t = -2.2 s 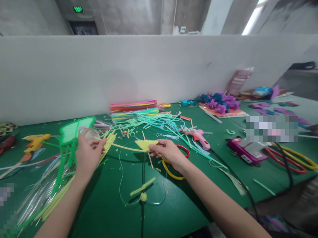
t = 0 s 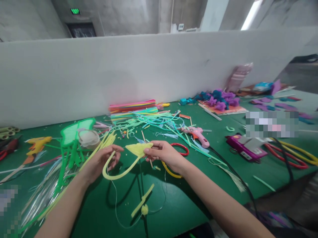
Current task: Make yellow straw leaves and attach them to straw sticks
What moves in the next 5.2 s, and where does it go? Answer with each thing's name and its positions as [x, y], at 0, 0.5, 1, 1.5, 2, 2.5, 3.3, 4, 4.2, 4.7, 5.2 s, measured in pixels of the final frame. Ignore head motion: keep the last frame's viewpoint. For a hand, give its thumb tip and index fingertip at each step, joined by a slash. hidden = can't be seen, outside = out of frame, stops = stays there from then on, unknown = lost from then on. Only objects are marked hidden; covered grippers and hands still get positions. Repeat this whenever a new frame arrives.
yellow pipe-cleaner leaf on a green stem: [139, 151] [137, 154] [138, 151] [142, 142] [137, 151] [138, 152] [142, 164] [155, 183] [154, 185] [153, 180] [152, 179]
left hand: [114, 149]/[122, 152] [120, 147]/[118, 156] [100, 142]/[102, 142] [126, 151]/[124, 149] [138, 157]/[138, 158] [138, 158]/[137, 162] [141, 164]/[138, 170] [150, 182]/[147, 188] [150, 182]/[145, 188] [152, 171]/[151, 186] [151, 170]/[152, 184]
right hand: [144, 150]/[144, 152] [143, 155]/[143, 155] [143, 152]/[143, 153] [149, 143]/[148, 145] [141, 156]/[142, 152] [142, 156]/[137, 147] [141, 156]/[146, 159] [142, 167]/[141, 166] [143, 169]/[144, 166] [139, 166]/[143, 164] [142, 163]/[143, 162]

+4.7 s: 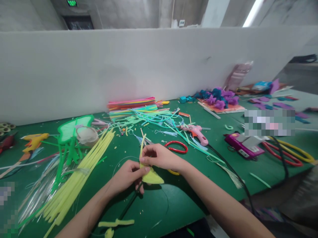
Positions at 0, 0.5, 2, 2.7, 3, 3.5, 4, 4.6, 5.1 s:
yellow pipe-cleaner leaf on a green stem: [152, 177] [151, 176] [129, 143] [126, 137] [133, 143] [136, 150] [136, 153] [134, 154] [133, 155]
left hand: [151, 168]/[150, 183] [150, 167]/[151, 181] [128, 148]/[127, 139] [121, 143]/[116, 134] [128, 147]/[127, 141] [127, 147]/[126, 143] [131, 149]/[129, 155] [133, 157]/[130, 164] [128, 147]/[131, 146]
right hand: [138, 163]/[142, 162] [140, 160]/[142, 159] [141, 148]/[141, 142] [144, 140]/[141, 139] [146, 142]/[143, 143] [142, 150]/[142, 153] [139, 155]/[140, 158] [137, 158]/[140, 161] [139, 146]/[141, 157]

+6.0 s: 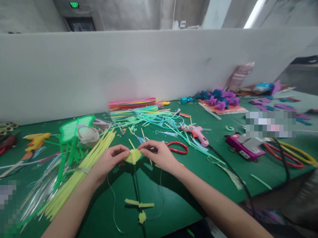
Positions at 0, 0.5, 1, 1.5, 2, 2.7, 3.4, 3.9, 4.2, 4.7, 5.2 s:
yellow pipe-cleaner leaf on a green stem: [134, 157] [132, 158] [130, 154] [115, 146] [121, 151] [125, 155] [135, 158] [141, 166] stops
scissors with red and yellow handles: [173, 153] [173, 153] [173, 153] [173, 153] [166, 153] [162, 141] [154, 150] [151, 153] stops
left hand: [131, 152]/[131, 154] [131, 153]/[130, 155] [126, 151]/[126, 150] [115, 144]/[114, 139] [123, 148]/[128, 143] [131, 157]/[135, 159] [134, 160]/[135, 157] [140, 165]/[143, 162] [140, 165]/[144, 163] [140, 166]/[143, 157] [142, 167]/[145, 158]
right hand: [142, 150]/[138, 150] [141, 151]/[138, 151] [153, 133]/[143, 140] [157, 141]/[154, 137] [176, 156]/[168, 147] [165, 142]/[162, 132] [160, 154]/[152, 145] [154, 153]/[150, 147] [155, 154]/[150, 147] [151, 157]/[151, 146] [151, 154]/[151, 146]

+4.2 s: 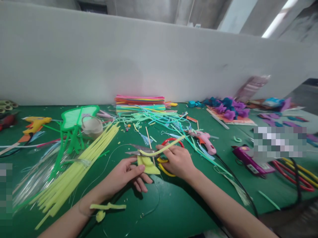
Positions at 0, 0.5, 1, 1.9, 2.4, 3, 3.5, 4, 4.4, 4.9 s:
yellow pipe-cleaner leaf on a green stem: [147, 165] [148, 167] [150, 166] [151, 166] [147, 161] [152, 169] [152, 170] [146, 162] [147, 165] [129, 152]
scissors with red and yellow handles: [160, 155] [160, 155] [160, 154] [159, 159] [162, 146] [171, 148] stops
left hand: [146, 165]/[149, 163] [147, 167]/[148, 157] [149, 168]/[150, 158] [151, 167]/[152, 160] [147, 164]/[146, 170] [152, 173]/[154, 177] [152, 173]/[152, 178] [147, 166]/[147, 171] [148, 168]/[148, 171] [136, 156]/[134, 161]
right hand: [161, 155]/[157, 147] [157, 158]/[160, 147] [159, 155]/[159, 146] [159, 158]/[159, 157] [165, 153]/[164, 145] [140, 154]/[144, 158] [142, 156]/[142, 159] [139, 140]/[139, 153] [135, 151]/[137, 154] [149, 151]/[149, 151]

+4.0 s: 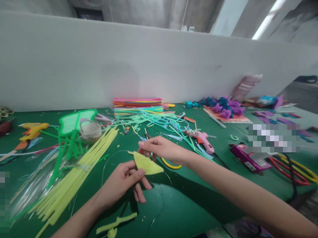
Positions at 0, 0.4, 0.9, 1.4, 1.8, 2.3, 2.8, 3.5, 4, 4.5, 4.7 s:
yellow pipe-cleaner leaf on a green stem: [146, 165] [147, 167] [129, 155] [128, 157] [126, 158] [125, 158] [126, 158] [121, 156] [121, 156] [117, 155] [118, 154]
scissors with red and yellow handles: [166, 156] [166, 156] [166, 156] [166, 156] [166, 156] [166, 156] [166, 156] [163, 150] [163, 145] [159, 158] [159, 155]
left hand: [146, 168]/[147, 173] [148, 171]/[148, 174] [135, 159]/[134, 164] [136, 159]/[134, 168] [141, 158]/[139, 168] [140, 158]/[139, 169] [141, 158]/[138, 171] [134, 155]/[133, 165] [135, 155]/[137, 153] [130, 155]/[130, 160] [131, 155]/[130, 160]
right hand: [138, 143]/[138, 156] [135, 155]/[136, 157] [148, 154]/[148, 153] [146, 153]/[146, 155] [145, 156]/[144, 158] [143, 156]/[143, 157] [145, 157]/[145, 159] [170, 158]/[166, 144] [161, 155]/[162, 141] [161, 161]/[160, 148] [157, 160]/[160, 146]

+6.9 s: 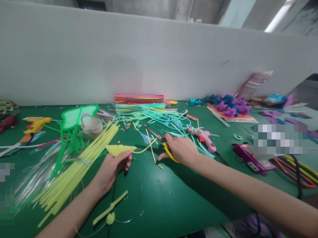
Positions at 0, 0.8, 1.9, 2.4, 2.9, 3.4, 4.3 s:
yellow pipe-cleaner leaf on a green stem: [119, 150] [126, 158] [124, 158] [124, 156] [128, 159] [130, 161] [138, 157]
scissors with red and yellow handles: [165, 143] [171, 148] stops
left hand: [131, 151]/[132, 155] [139, 161]/[138, 162] [138, 159]/[138, 165] [136, 155]/[138, 163] [137, 157]/[137, 166] [141, 160]/[140, 168] [135, 152]/[136, 158]
right hand: [156, 157]/[166, 141] [143, 156]/[145, 163] [142, 158]/[144, 161] [141, 155]/[144, 161] [143, 159]/[146, 165] [148, 169]/[147, 169] [147, 158]/[151, 162]

